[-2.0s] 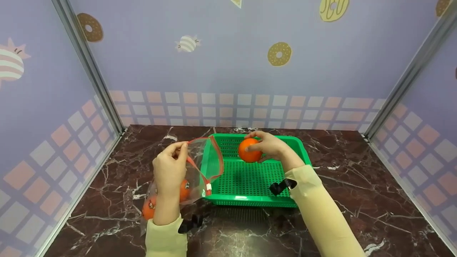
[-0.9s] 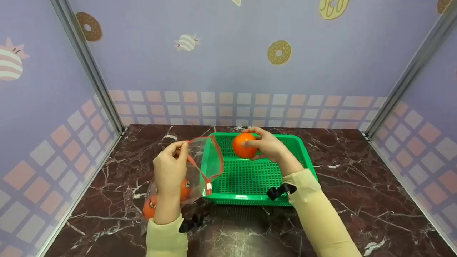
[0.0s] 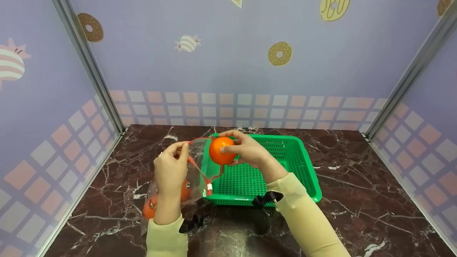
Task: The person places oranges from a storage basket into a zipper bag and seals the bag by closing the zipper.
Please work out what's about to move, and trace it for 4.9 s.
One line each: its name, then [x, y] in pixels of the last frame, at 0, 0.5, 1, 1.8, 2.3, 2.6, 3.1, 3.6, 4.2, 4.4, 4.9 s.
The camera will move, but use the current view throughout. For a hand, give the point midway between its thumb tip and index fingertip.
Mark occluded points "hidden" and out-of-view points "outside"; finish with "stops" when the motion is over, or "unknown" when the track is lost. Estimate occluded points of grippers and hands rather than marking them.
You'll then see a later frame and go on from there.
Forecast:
orange: [222, 151] [211, 155] [204, 158] [193, 158] [193, 158] [193, 158] [182, 162] [176, 147] [185, 152] stops
clear zipper bag with red seal: [189, 176] [189, 177] [189, 177] [188, 176] [188, 176] [188, 176] [181, 168] [170, 161] [178, 164] stops
left hand: [185, 140] [186, 140] [185, 140] [184, 139] [184, 140] [183, 140] [167, 132] [143, 118] [163, 137] [174, 153] [170, 156]
right hand: [217, 140] [206, 145] [200, 146] [210, 145] [217, 154] [217, 164] [211, 150] [191, 119] [188, 125] stops

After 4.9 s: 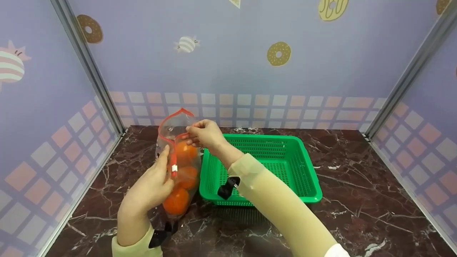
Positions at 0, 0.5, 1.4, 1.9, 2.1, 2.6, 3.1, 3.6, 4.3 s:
orange: [186, 152] [179, 155] [180, 164] [183, 165] [183, 165] [176, 166] [177, 172] stops
clear zipper bag with red seal: [178, 166] [164, 165] [152, 168] [158, 170] [159, 170] [160, 169] [166, 172] stops
left hand: [169, 157] [140, 145] [105, 140] [106, 146] [109, 145] [115, 142] [126, 141] [129, 141] [124, 140]
right hand: [186, 125] [196, 123] [194, 121] [198, 124] [199, 124] [175, 119] [133, 139] [134, 143] [142, 143]

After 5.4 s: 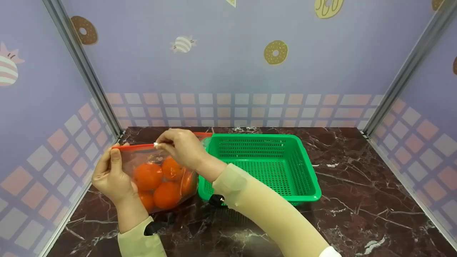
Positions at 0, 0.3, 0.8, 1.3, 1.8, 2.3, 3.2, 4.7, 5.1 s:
orange: [174, 168] [173, 168] [172, 169] [172, 169] [171, 169] [170, 170] [169, 171] [149, 155] [131, 186]
clear zipper bag with red seal: [161, 173] [160, 172] [158, 173] [157, 174] [156, 174] [155, 174] [154, 176] [146, 163] [145, 182]
left hand: [114, 143] [112, 143] [109, 144] [106, 145] [104, 145] [102, 146] [98, 148] [176, 143] [173, 146]
right hand: [154, 144] [159, 142] [168, 141] [174, 140] [181, 138] [188, 137] [198, 136] [155, 166] [169, 160]

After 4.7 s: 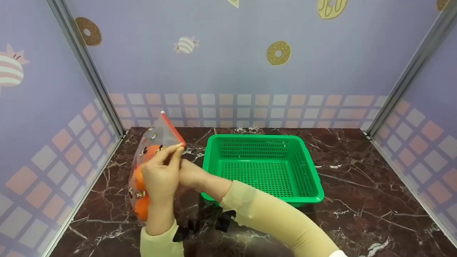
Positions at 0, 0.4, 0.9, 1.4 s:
orange: [151, 155] [134, 186] [142, 178] [150, 174]
clear zipper bag with red seal: [149, 163] [148, 182] [160, 177] [166, 180]
left hand: [179, 143] [176, 146] [173, 164] [180, 166]
right hand: [158, 167] [172, 160] [183, 152] [196, 137]

